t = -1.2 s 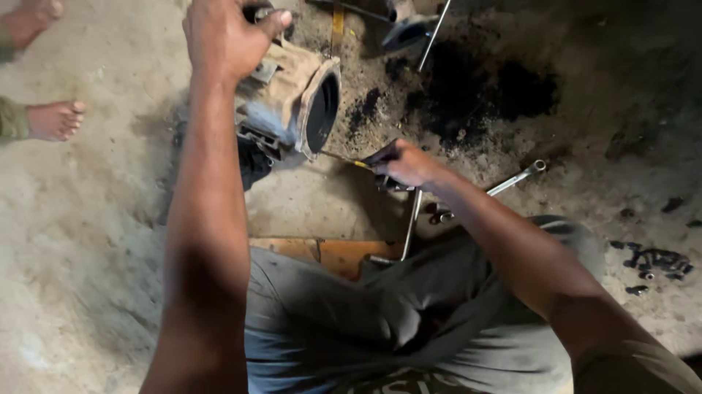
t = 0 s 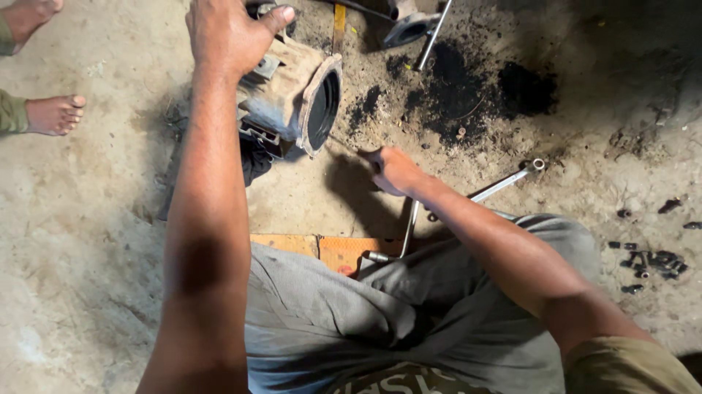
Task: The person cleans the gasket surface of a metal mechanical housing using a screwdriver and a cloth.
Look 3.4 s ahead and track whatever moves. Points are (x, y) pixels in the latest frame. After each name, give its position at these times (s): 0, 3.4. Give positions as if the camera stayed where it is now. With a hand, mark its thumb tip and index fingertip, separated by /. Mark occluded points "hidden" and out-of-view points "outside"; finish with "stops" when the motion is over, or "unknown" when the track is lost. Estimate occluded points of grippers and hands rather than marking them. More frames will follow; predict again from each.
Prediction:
yellow scraping tool with purple handle: (382, 166) (410, 139)
right hand: (382, 171)/(359, 147) (402, 143)/(384, 108)

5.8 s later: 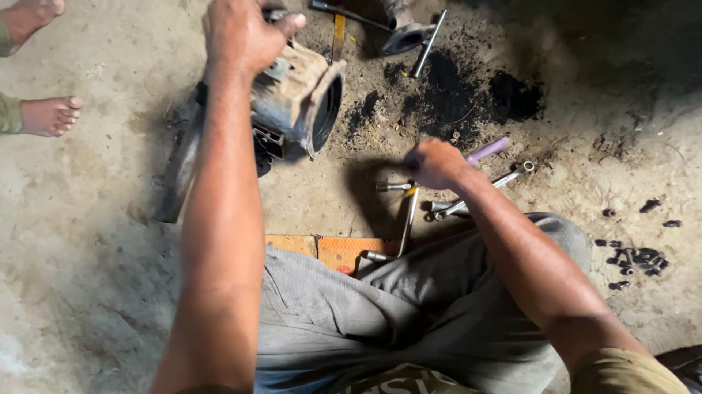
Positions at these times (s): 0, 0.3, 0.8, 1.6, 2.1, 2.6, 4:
oval metal housing: (296, 98) (332, 117) (348, 161) (362, 167) (364, 156) (310, 110) (261, 93)
yellow scraping tool with purple handle: (433, 181) (429, 177) (429, 177) (429, 177) (429, 177) (429, 177) (380, 131)
left hand: (306, 23)/outside (379, 96)/(373, 86) (437, 212)/(432, 199) (283, 119)/(280, 124) (311, 105)/(301, 123) (238, 84)/(233, 86) (267, 48)/(264, 26)
right hand: (402, 171)/(397, 171) (418, 121)/(420, 132) (415, 139)/(415, 154) (446, 137)/(457, 157) (448, 158)/(444, 168) (394, 64)/(384, 85) (399, 136)/(390, 123)

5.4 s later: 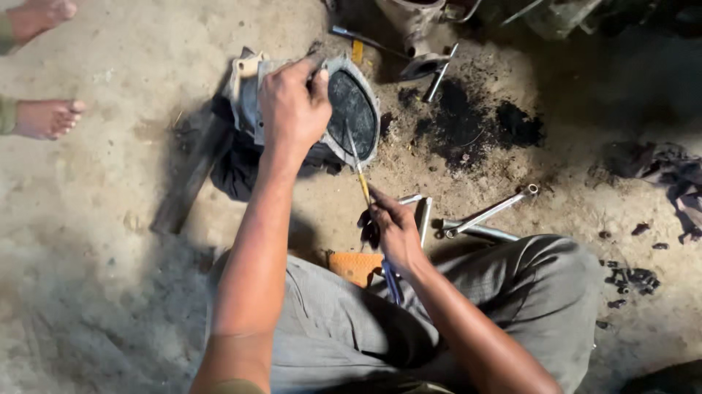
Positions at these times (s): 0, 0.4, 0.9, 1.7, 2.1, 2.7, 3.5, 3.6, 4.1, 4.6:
yellow scraping tool with purple handle: (371, 208) (360, 206) (353, 215) (356, 213) (352, 205) (353, 201) (353, 190) (362, 192) (359, 190) (359, 176)
right hand: (372, 204)/(365, 182) (362, 213)/(359, 185) (356, 217)/(351, 190) (355, 210)/(355, 185) (350, 206)/(347, 182) (354, 201)/(345, 199) (355, 195)/(349, 178) (359, 192)/(353, 177) (357, 190)/(354, 165) (361, 181)/(357, 152)

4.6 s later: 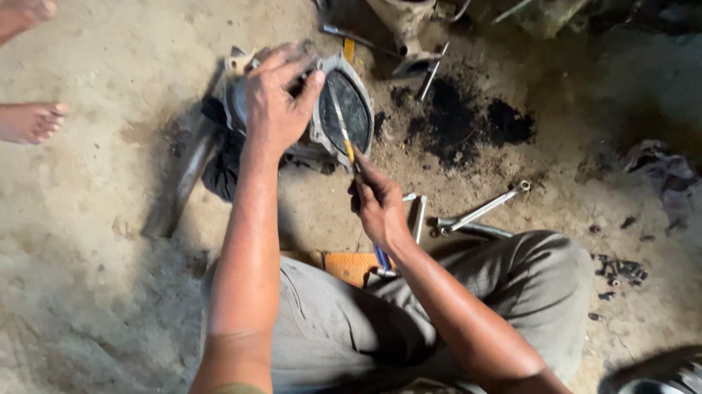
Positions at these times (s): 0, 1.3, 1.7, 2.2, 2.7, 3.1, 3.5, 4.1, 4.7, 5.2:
yellow scraping tool with purple handle: (358, 175) (357, 175) (360, 196) (360, 210) (354, 207) (362, 210) (351, 201) (370, 227) (371, 224) (379, 227)
right hand: (359, 180)/(355, 152) (362, 185)/(357, 154) (359, 198)/(359, 174) (359, 205)/(359, 186) (359, 212)/(356, 188) (358, 207)/(357, 184) (352, 204)/(350, 182) (367, 223)/(364, 204) (373, 225)/(368, 206) (379, 226)/(374, 210)

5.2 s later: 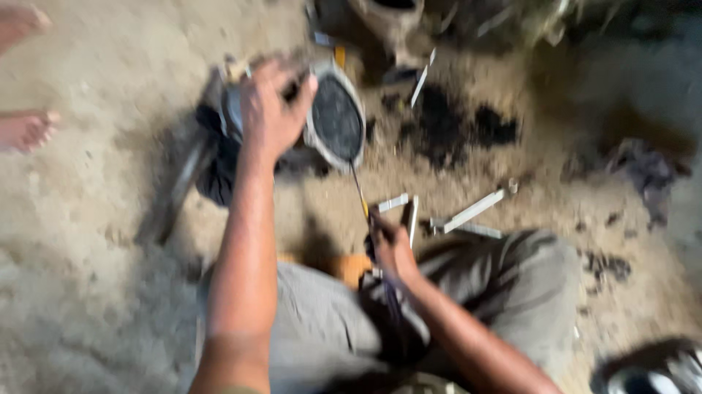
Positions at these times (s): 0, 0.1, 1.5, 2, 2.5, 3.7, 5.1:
oval metal housing: (301, 115) (300, 118) (299, 103) hidden hidden (320, 102) hidden
yellow scraping tool with purple handle: (373, 232) (375, 237) (421, 201) (430, 195) stops
purple patterned rag: (645, 173) (645, 173) (645, 173) (645, 173) (645, 173) (693, 213) (651, 269)
left hand: (315, 82)/(304, 65) (313, 81)/(304, 65) (320, 67)/(296, 26) unknown
right hand: (373, 232)/(368, 216) (374, 228)/(371, 215) (407, 201)/(409, 192) (525, 185)/(523, 167) (662, 252)/(643, 241) outside (696, 303)/(629, 247)

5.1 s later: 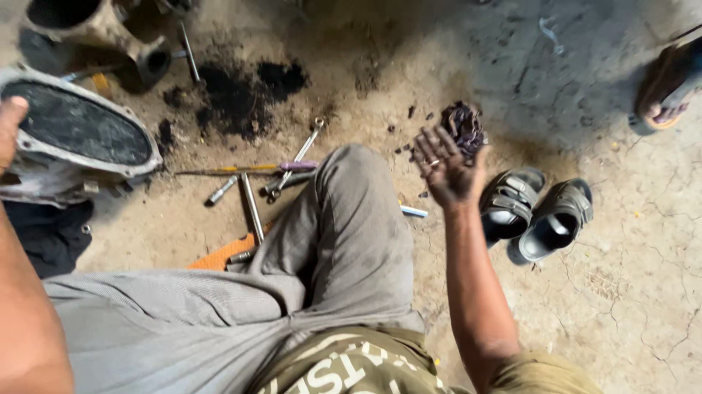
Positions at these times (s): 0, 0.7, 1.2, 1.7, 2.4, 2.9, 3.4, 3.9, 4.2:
oval metal housing: hidden (69, 118) outside outside (2, 155) (40, 142) (51, 127) (7, 121) outside
black cloth: (49, 235) (49, 235) (49, 235) outside (353, 200) (351, 204) (352, 200) (319, 182) (221, 200)
right hand: (490, 147)/(435, 130) (504, 146)/(452, 135) (143, 275)/(118, 258) (70, 281)/(54, 268) (388, 141)/(386, 142) (413, 120)/(392, 142) (418, 134)/(402, 147) (362, 159)/(363, 128) (290, 79)/(248, 104)

